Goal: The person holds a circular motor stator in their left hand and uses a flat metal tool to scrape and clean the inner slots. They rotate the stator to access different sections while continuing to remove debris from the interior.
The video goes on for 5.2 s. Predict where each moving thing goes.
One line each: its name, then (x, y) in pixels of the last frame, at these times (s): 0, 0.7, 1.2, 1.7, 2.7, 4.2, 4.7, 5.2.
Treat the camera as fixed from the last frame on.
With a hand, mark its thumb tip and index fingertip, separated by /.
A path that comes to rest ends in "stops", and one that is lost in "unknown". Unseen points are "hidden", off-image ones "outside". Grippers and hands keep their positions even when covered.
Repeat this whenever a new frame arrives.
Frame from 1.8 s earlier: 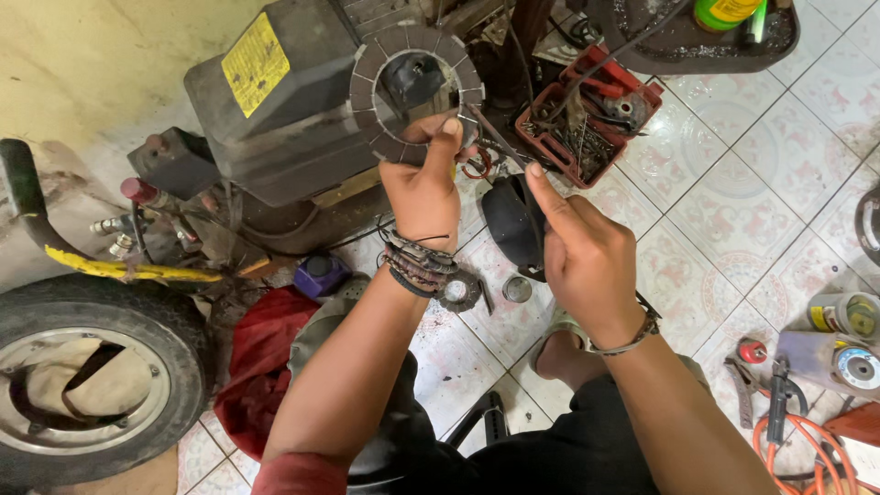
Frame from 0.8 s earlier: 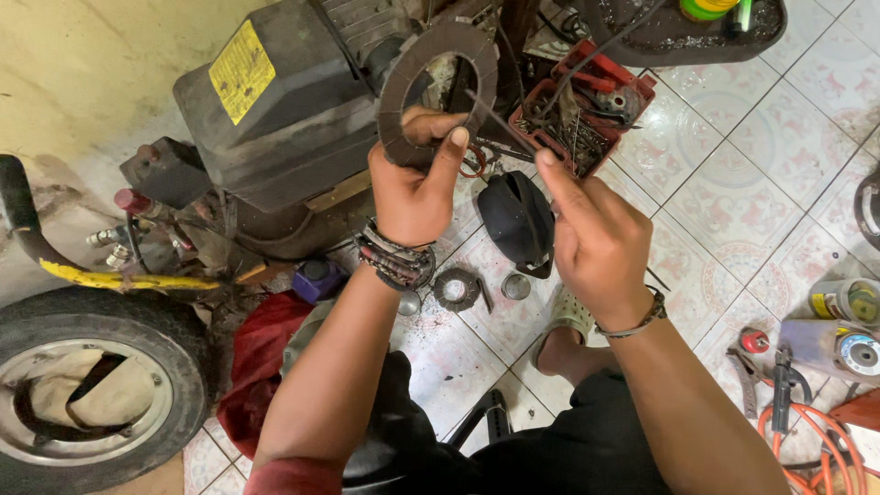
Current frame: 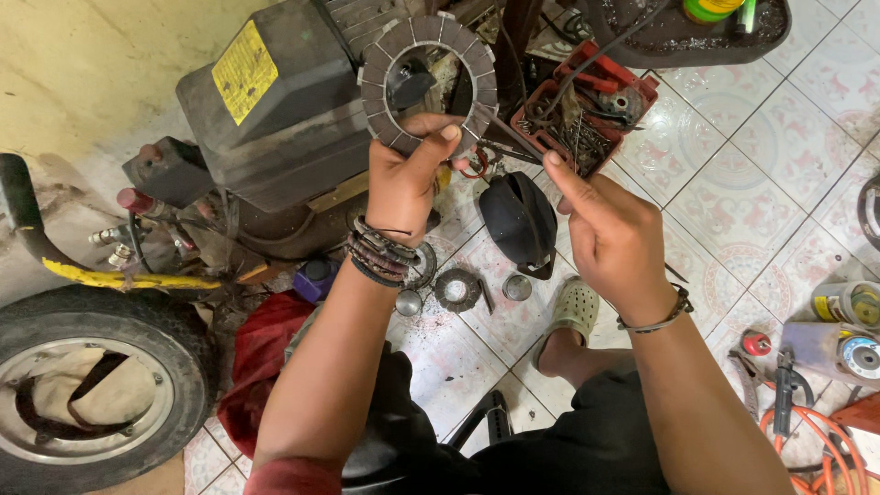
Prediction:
segmented brown friction ring plate: (428, 87) (455, 103) (418, 90) (412, 82) (404, 84) (434, 111) (449, 127) (421, 112)
flat reddish hacksaw blade: (527, 146) (515, 149) (521, 153) (528, 146) (514, 151) (497, 139) (495, 132) (489, 136)
left hand: (456, 130)/(462, 125) (473, 144)/(476, 136) (442, 129)/(448, 122) (446, 119)/(454, 108) (442, 118)/(445, 107) (466, 140)/(474, 138) (482, 153)/(483, 149) (458, 139)/(461, 139)
right hand: (585, 196)/(546, 159) (579, 197)/(530, 160) (583, 201)/(537, 166) (580, 204)/(543, 159) (573, 211)/(535, 168) (547, 199)/(512, 153) (541, 190)/(509, 140) (532, 193)/(502, 146)

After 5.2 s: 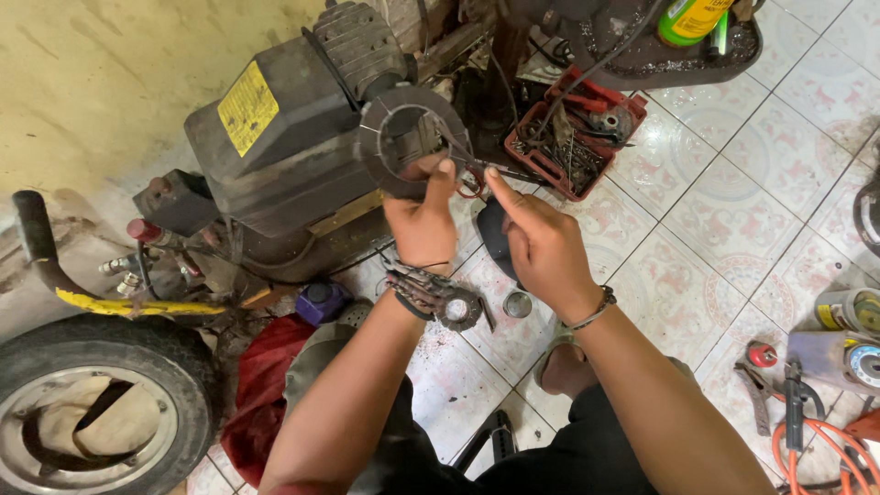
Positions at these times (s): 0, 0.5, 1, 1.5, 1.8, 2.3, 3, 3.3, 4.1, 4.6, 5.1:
segmented brown friction ring plate: (413, 142) (430, 149) (425, 144) (420, 144) (437, 156) (431, 155) (433, 150) (402, 141) (392, 111) (444, 128) (421, 118)
flat reddish hacksaw blade: (476, 162) (479, 164) (478, 158) (476, 159) (476, 157) (475, 162) (477, 156) (468, 163) (531, 131) (530, 145) (502, 160)
left hand: (448, 165)/(451, 165) (461, 171)/(462, 166) (453, 166)/(457, 166) (450, 166)/(453, 165) (468, 174)/(471, 172) (459, 175)/(461, 173) (458, 170)/(457, 167) (429, 162)/(432, 165) (422, 142)/(420, 138) (463, 163)/(464, 155) (447, 153)/(446, 148)
right hand: (519, 214)/(488, 171) (522, 215)/(495, 172) (519, 211)/(491, 167) (517, 214)/(489, 170) (515, 212)/(488, 166) (512, 212)/(483, 164) (513, 211)/(484, 164) (507, 218)/(478, 174) (563, 187)/(543, 144) (557, 191)/(536, 150) (552, 202)/(516, 168)

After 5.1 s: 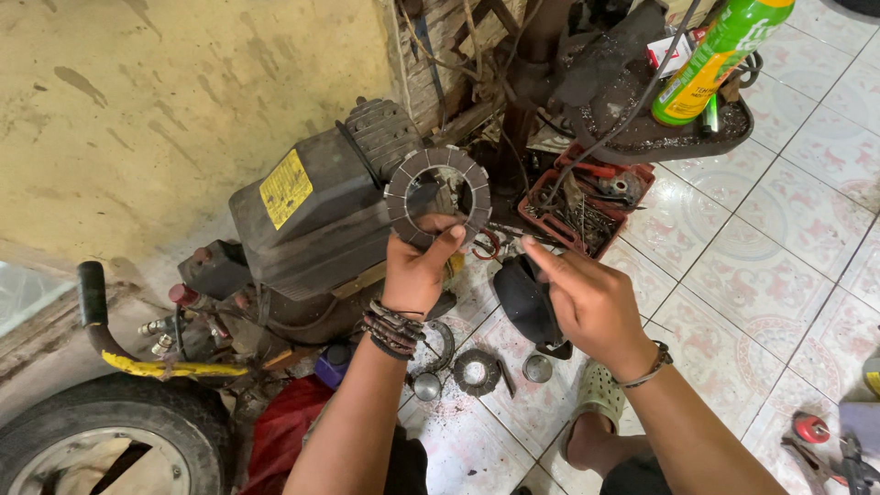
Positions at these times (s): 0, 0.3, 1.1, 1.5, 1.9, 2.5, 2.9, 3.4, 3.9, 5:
segmented brown friction ring plate: (439, 198) (432, 196) (427, 202) (398, 197) (387, 193) (399, 194) (414, 203) (378, 192) (397, 193) (390, 192)
flat reddish hacksaw blade: (513, 234) (502, 236) (494, 229) (494, 233) (513, 227) (499, 238) (497, 236) (502, 237) (497, 237) (521, 232)
left hand: (462, 227)/(462, 223) (455, 221)/(455, 218) (457, 222)/(457, 220) (437, 214)/(436, 215) (418, 215)/(416, 208) (430, 216)/(431, 209) (446, 224)/(443, 225) (407, 213)/(407, 206) (427, 221)/(424, 211) (419, 217)/(416, 208)
right hand: (562, 272)/(526, 241) (551, 278)/(518, 245) (537, 282)/(508, 237) (538, 281)/(509, 241) (552, 273)/(523, 233) (546, 283)/(514, 246) (540, 283)/(511, 243) (549, 282)/(518, 244) (540, 284)/(510, 246) (560, 286)/(532, 241)

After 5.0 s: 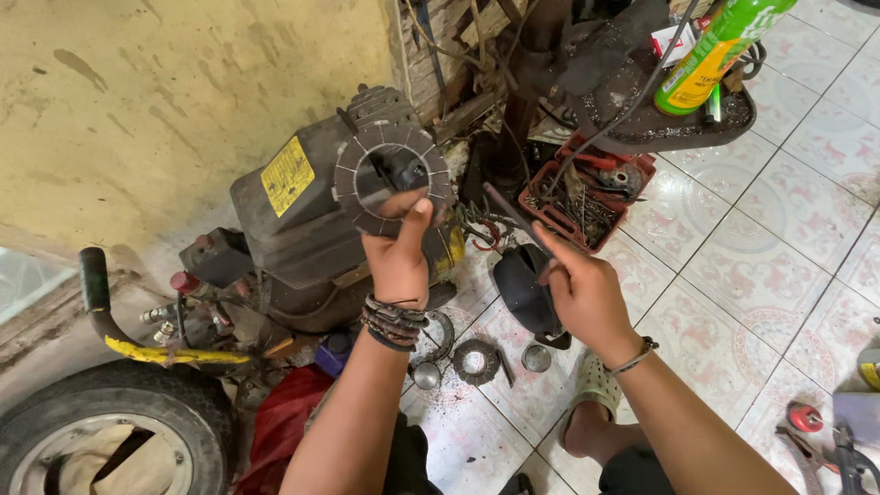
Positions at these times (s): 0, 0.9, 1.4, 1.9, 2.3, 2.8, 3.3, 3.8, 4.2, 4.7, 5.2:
segmented brown friction ring plate: (392, 179) (499, 205) (508, 171) (469, 201) (484, 222) (488, 230) (503, 251) (509, 255) (487, 252) (481, 245) (480, 253)
flat reddish hacksaw blade: (523, 220) (601, 199) (595, 147) (549, 217) (541, 243) (551, 247) (604, 252) (609, 256) (555, 252) (532, 257) (525, 259)
left hand: (421, 204)/(418, 195) (527, 237)/(525, 223) (536, 207)/(539, 196) (495, 231)/(501, 221) (515, 257)/(519, 244) (520, 266)/(522, 250) (538, 294)/(537, 277) (535, 302)/(532, 276) (517, 292)/(514, 273) (519, 282)/(514, 262) (516, 286)/(508, 268)
right hand: (561, 274)/(533, 229) (565, 245)/(551, 233) (565, 193)/(559, 194) (570, 250)/(528, 268) (565, 278)/(526, 290) (567, 285)/(521, 296) (560, 290)/(542, 296) (563, 292)/(549, 307) (558, 293)/(529, 304) (552, 288)/(517, 314) (549, 291)/(519, 324)

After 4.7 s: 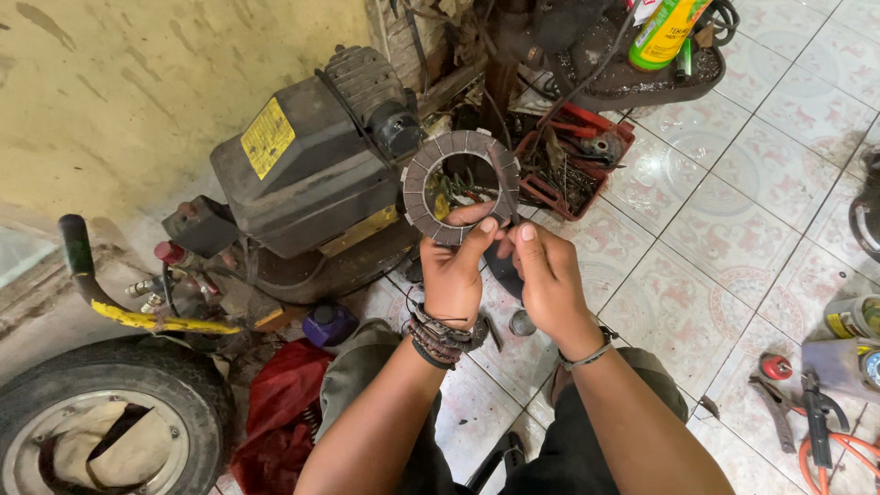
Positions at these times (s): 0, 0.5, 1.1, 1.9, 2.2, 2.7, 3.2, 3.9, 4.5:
segmented brown friction ring plate: (461, 187) (460, 194) (463, 195) (439, 186) (431, 186) (440, 186) (463, 195) (432, 186) (433, 187)
flat reddish hacksaw blade: (510, 198) (503, 200) (501, 200) (487, 206) (482, 208) (493, 204) (501, 203) (481, 209) (485, 210)
left hand: (498, 220)/(493, 203) (495, 224)/(488, 208) (496, 224)/(490, 210) (473, 217)/(465, 204) (465, 216)/(459, 203) (475, 216)/(471, 205) (496, 225)/(489, 212) (468, 214)/(462, 202) (468, 219)/(462, 206)
right hand: (530, 225)/(498, 255) (527, 228)/(500, 264) (526, 226)/(505, 270) (513, 235)/(495, 273) (506, 234)/(487, 272) (518, 233)/(495, 268) (524, 226)/(510, 272) (506, 236)/(489, 274) (515, 234)/(492, 270)

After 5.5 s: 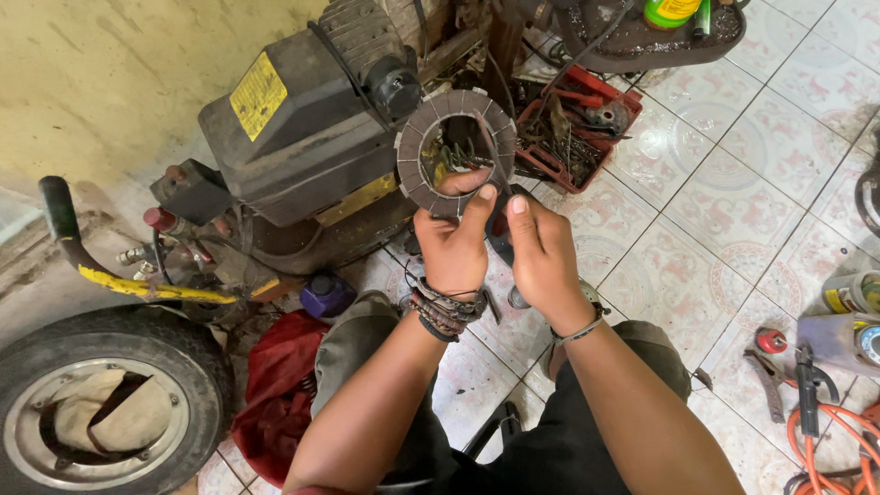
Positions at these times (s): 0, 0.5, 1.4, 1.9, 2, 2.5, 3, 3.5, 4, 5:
segmented brown friction ring plate: (455, 153) (467, 156) (461, 154) (445, 151) (456, 155) (451, 153) (443, 153) (442, 154) (436, 152) (461, 163)
left hand: (492, 184)/(483, 175) (498, 188)/(494, 176) (497, 186)/(489, 177) (481, 184)/(477, 175) (491, 187)/(484, 178) (487, 185)/(483, 179) (479, 183)/(473, 180) (481, 189)/(473, 181) (472, 184)/(470, 174) (495, 191)/(487, 184)

